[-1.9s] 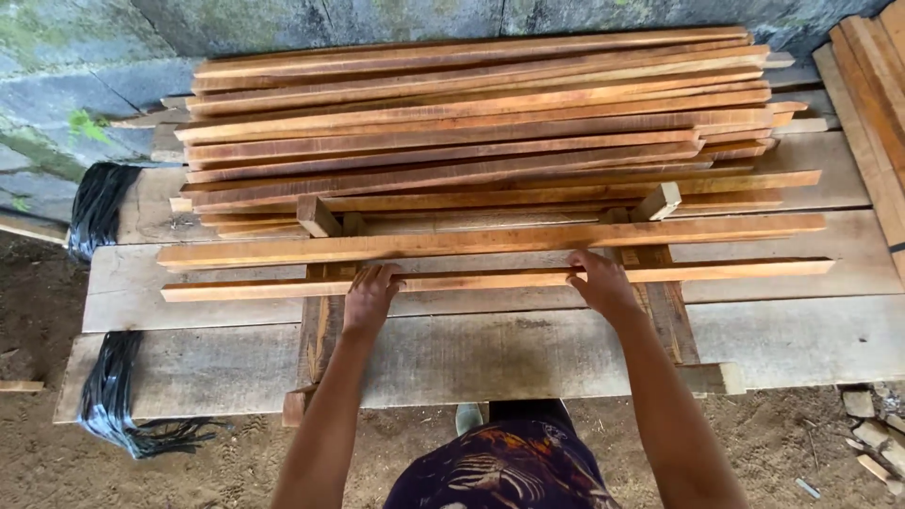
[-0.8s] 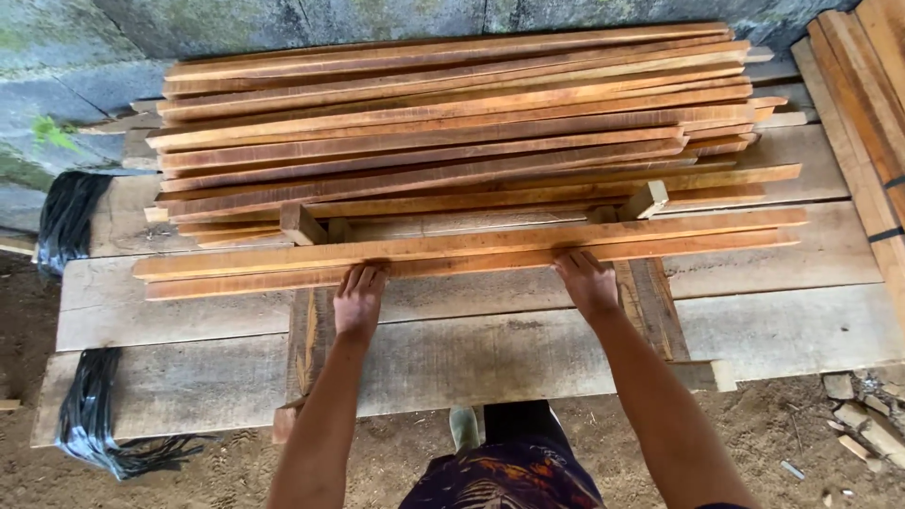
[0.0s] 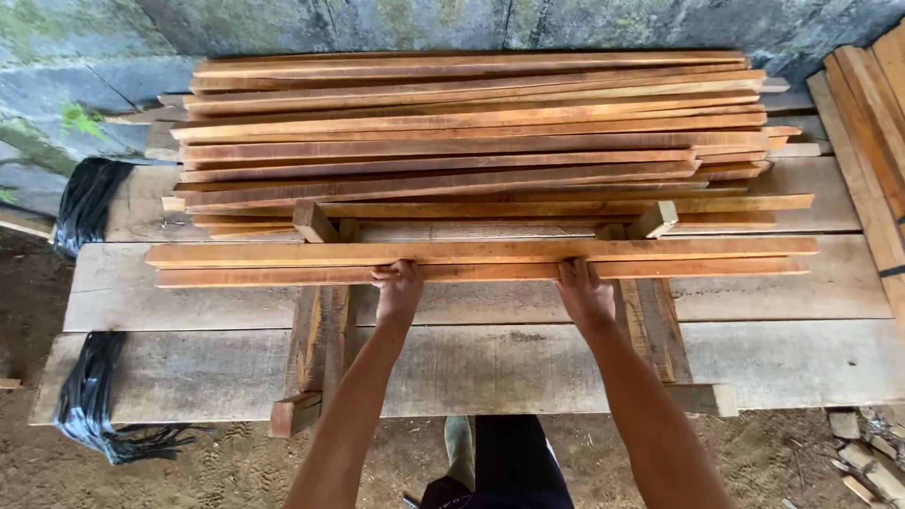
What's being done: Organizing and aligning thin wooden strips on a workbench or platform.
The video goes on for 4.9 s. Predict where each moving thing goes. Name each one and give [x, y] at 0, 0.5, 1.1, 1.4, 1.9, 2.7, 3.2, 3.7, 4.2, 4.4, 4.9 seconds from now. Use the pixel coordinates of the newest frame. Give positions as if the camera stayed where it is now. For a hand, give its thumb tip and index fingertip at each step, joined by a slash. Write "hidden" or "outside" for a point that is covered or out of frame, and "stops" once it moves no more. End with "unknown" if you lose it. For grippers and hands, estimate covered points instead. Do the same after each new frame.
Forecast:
reddish-orange wooden strip: [484, 271] [487, 298] [482, 291] [475, 280] [477, 277] [482, 283] [472, 278] stops
left hand: [404, 269]/[402, 270] [403, 296]/[396, 299] [395, 303]/[391, 290] [394, 278]/[389, 286] [404, 279]/[394, 269] [411, 288]/[400, 262] [426, 244]/[402, 270] [419, 247]/[401, 262] [415, 242]/[401, 257] [408, 225]/[398, 243] [386, 198]/[384, 222]
right hand: [560, 278]/[567, 276] [566, 294]/[574, 293] [561, 303]/[562, 287] [563, 283]/[563, 285] [542, 275]/[558, 256] [537, 280]/[558, 260] [540, 238]/[547, 250] [545, 224]/[562, 251] [549, 232]/[556, 240] [556, 234]/[556, 237] [560, 210]/[567, 220]

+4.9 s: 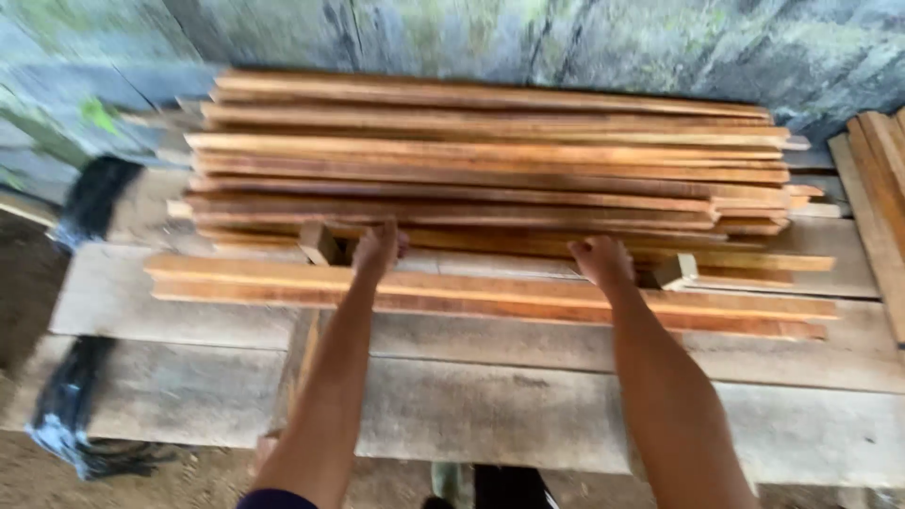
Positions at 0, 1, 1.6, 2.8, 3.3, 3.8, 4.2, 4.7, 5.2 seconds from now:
brown and orange wooden strip: [484, 150] [479, 152] [484, 158] [492, 184] [498, 249] [480, 338] [476, 339] [482, 324] [485, 315]
left hand: [406, 220]/[401, 242] [403, 156]/[390, 139] [388, 160]/[387, 155] [381, 178]/[371, 154] [388, 243]/[376, 213] [390, 339]/[383, 314] [379, 339]/[379, 314] [383, 323]/[383, 312] [382, 314]/[382, 302]
right hand: [574, 247]/[580, 256] [560, 168]/[576, 138] [568, 173]/[576, 151] [597, 201]/[618, 175] [596, 264]/[621, 233] [563, 351]/[576, 326] [576, 350]/[588, 329] [582, 335]/[595, 322] [584, 323]/[592, 314]

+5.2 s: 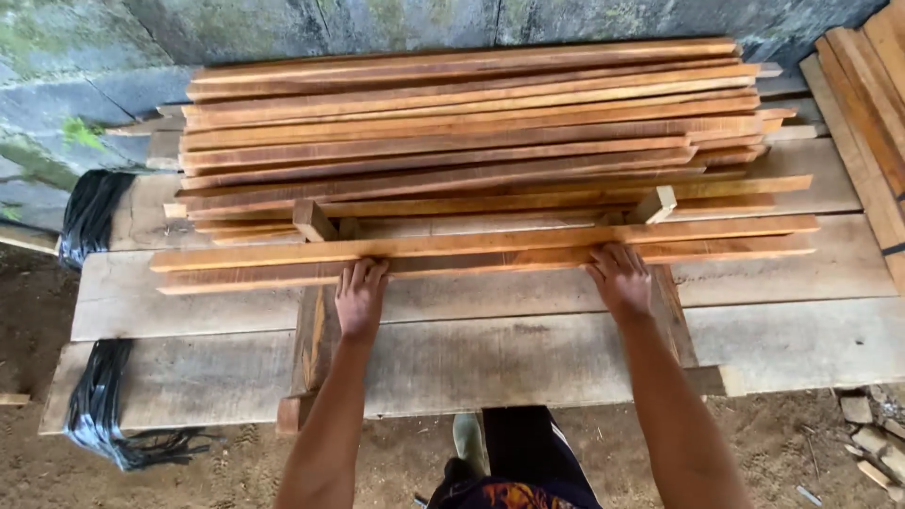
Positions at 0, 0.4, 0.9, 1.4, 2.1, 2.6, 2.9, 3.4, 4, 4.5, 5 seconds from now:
left hand: [390, 278]/[388, 266] [392, 273]/[387, 260] [424, 284]/[420, 237] [425, 282]/[419, 244] [416, 229]/[407, 246] [417, 226]/[410, 243] [419, 227]/[411, 240] [401, 209]/[391, 216] [396, 133]/[394, 121] [406, 108]/[376, 103] [414, 122]/[379, 108]
right hand: [583, 262]/[590, 252] [577, 264]/[591, 246] [545, 275]/[548, 228] [530, 233]/[562, 252] [529, 235]/[560, 257] [539, 233]/[560, 249] [539, 233]/[555, 246] [553, 206]/[566, 213] [560, 125]/[562, 114] [526, 95]/[550, 84] [522, 112]/[552, 88]

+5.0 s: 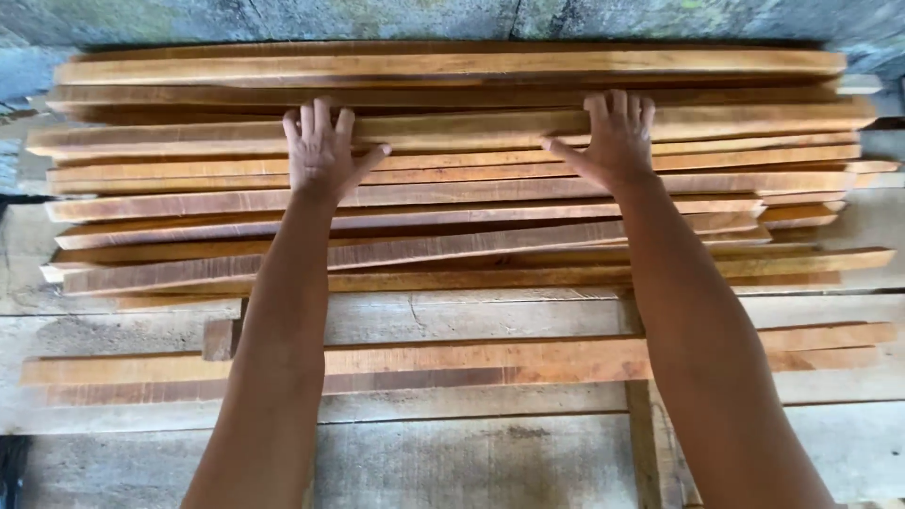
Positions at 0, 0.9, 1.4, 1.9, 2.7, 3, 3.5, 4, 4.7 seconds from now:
light orange wooden strip: [460, 131] [462, 123] [467, 145] [476, 197] [484, 399] [476, 434] [477, 446] [477, 435] [480, 405]
left hand: [390, 145]/[342, 116] [385, 126]/[354, 110] [370, 157]/[360, 135] [347, 189]/[342, 185] [348, 362]/[316, 340] [371, 401]/[348, 382] [360, 420]/[353, 397] [359, 402]/[348, 379] [406, 401]/[383, 353]
right hand: [544, 144]/[590, 107] [563, 114]/[592, 99] [579, 145]/[598, 116] [597, 209]/[609, 181] [611, 369]/[645, 344] [590, 404]/[616, 387] [597, 408]/[598, 395] [577, 402]/[603, 384] [547, 391]/[583, 352]

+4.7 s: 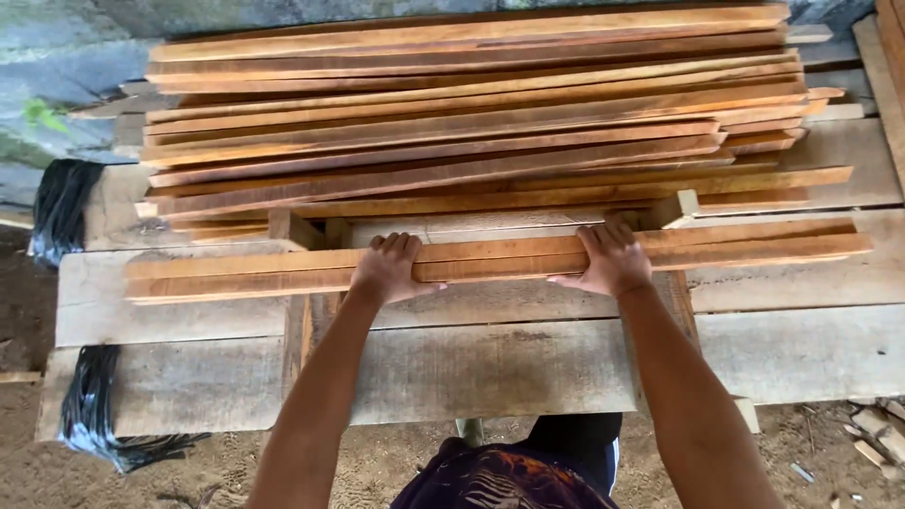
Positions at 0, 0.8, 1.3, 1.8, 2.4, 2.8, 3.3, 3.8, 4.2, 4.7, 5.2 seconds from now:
light orange wooden strip: [495, 267] [490, 268] [497, 262] [493, 265] [495, 273] [500, 260] [492, 261] [475, 263] [492, 262] stops
left hand: [435, 292]/[415, 251] [436, 254]/[414, 253] [441, 279]/[435, 238] [459, 286]/[437, 248] [434, 241]/[431, 248] [435, 239]/[428, 249] [437, 236]/[427, 246] [430, 236]/[420, 251] [441, 231]/[431, 243] [420, 172]/[417, 169] [390, 93]/[389, 63]
right hand: [551, 273]/[578, 235] [561, 278]/[578, 236] [492, 283]/[504, 245] [484, 282]/[497, 246] [491, 244]/[513, 256] [495, 231]/[512, 249] [495, 224]/[510, 241] [496, 224]/[512, 225] [501, 220]/[519, 235] [543, 166]/[547, 166] [545, 81]/[549, 58]

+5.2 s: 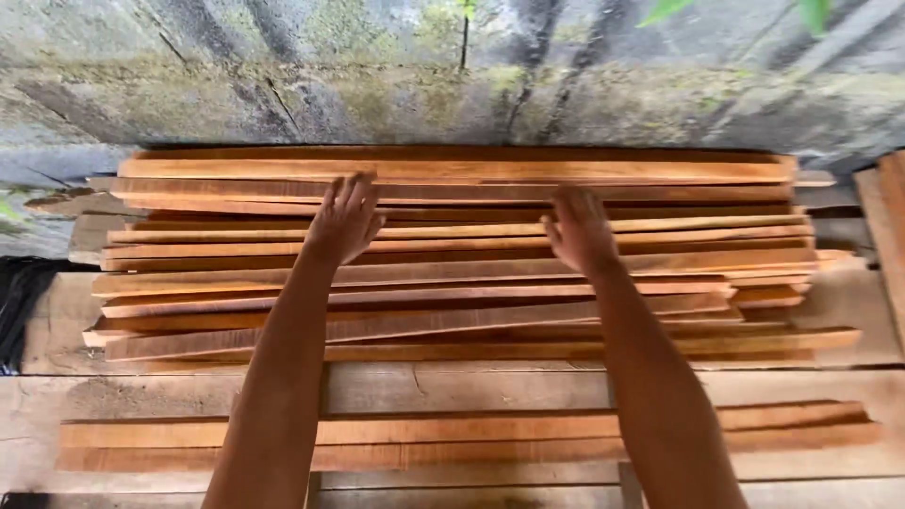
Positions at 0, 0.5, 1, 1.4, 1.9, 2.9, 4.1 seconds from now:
dark brown wooden strip: [460, 250] [460, 250] [460, 250] [465, 247] [476, 258] [476, 433] [482, 479]
pale yellow wooden strip: [460, 230] [460, 230] [460, 230] [465, 232] [476, 237] [486, 268] [486, 268]
orange tan wooden strip: [460, 171] [464, 174] [466, 190] [475, 175] stops
left hand: [378, 218]/[379, 189] [380, 185]/[363, 154] [390, 234]/[364, 199] [402, 250]/[374, 221] [401, 267]/[374, 247] [360, 431]/[360, 421] [418, 492]/[384, 465]
right hand: [548, 220]/[553, 198] [539, 182]/[556, 159] [538, 242]/[566, 200] [532, 253]/[560, 208] [529, 265]/[562, 235] [568, 407]/[591, 406] [540, 484]/[563, 449]

